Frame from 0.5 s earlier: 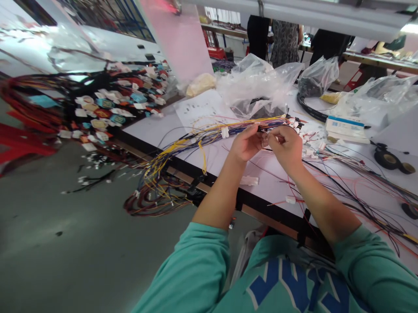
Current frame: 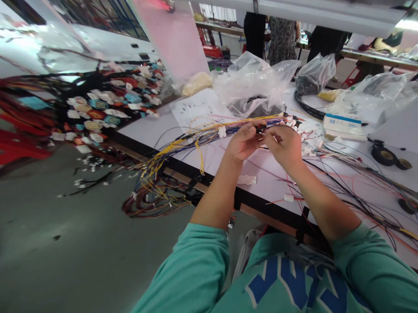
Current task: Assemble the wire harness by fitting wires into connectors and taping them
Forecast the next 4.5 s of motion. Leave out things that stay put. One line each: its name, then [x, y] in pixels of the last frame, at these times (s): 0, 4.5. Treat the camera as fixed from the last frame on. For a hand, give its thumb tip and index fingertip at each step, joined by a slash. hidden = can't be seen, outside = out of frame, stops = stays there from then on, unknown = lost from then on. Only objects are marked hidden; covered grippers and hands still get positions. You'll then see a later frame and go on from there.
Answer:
black connector with coloured wires: [259, 130] [229, 129]
left hand: [258, 123]/[263, 125] [225, 122]/[229, 124]
right hand: [268, 135]/[266, 142] [353, 206]/[349, 204]

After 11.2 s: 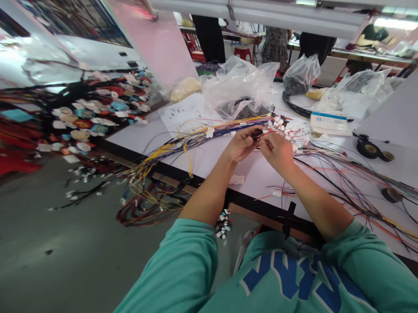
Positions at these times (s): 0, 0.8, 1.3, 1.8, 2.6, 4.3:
black connector with coloured wires: [257, 134] [259, 135] [255, 131] [251, 130] [256, 136] [198, 117]
left hand: [251, 138]/[260, 129] [255, 142]/[263, 131] [252, 137]/[258, 127] [246, 133]/[254, 126] [252, 134]/[260, 136] [182, 119]/[196, 111]
right hand: [262, 141]/[259, 144] [262, 142]/[260, 145] [263, 141]/[261, 145] [260, 141]/[259, 142] [262, 138]/[258, 141] [323, 197]/[335, 202]

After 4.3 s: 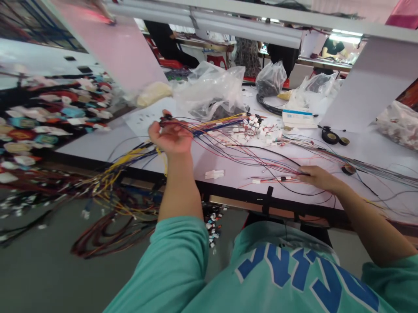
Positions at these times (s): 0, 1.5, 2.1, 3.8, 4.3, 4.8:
black connector with coloured wires: [167, 116] [161, 123] [213, 127] [214, 132] [222, 135] [236, 140]
dark blue wire with white tag: hidden hidden hidden hidden outside [395, 176]
left hand: [149, 120]/[164, 110] [132, 115]/[161, 113] [210, 122]/[215, 121] [212, 127]/[217, 129] unknown
right hand: [294, 178]/[304, 180] [301, 190]/[304, 193] [260, 129]/[259, 129] unknown

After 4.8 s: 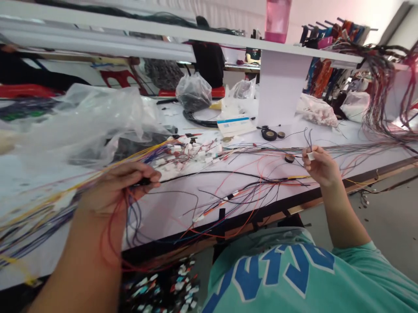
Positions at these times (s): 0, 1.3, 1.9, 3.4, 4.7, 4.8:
black connector with coloured wires: [142, 181] [277, 163] [218, 147] [197, 167] [202, 162] [203, 163]
dark blue wire with white tag: [310, 155] [302, 172] [282, 151] [211, 176] [219, 172] [219, 173]
left hand: [160, 172]/[152, 171] [283, 145]/[285, 151] [219, 136]/[228, 136] [190, 151]/[200, 146] [199, 161]/[208, 159] [202, 161]/[209, 160]
right hand: [311, 154]/[312, 153] [312, 184]/[312, 183] [351, 170]/[352, 170] [207, 170]/[214, 174] [223, 172]/[225, 177] [223, 173]/[225, 178]

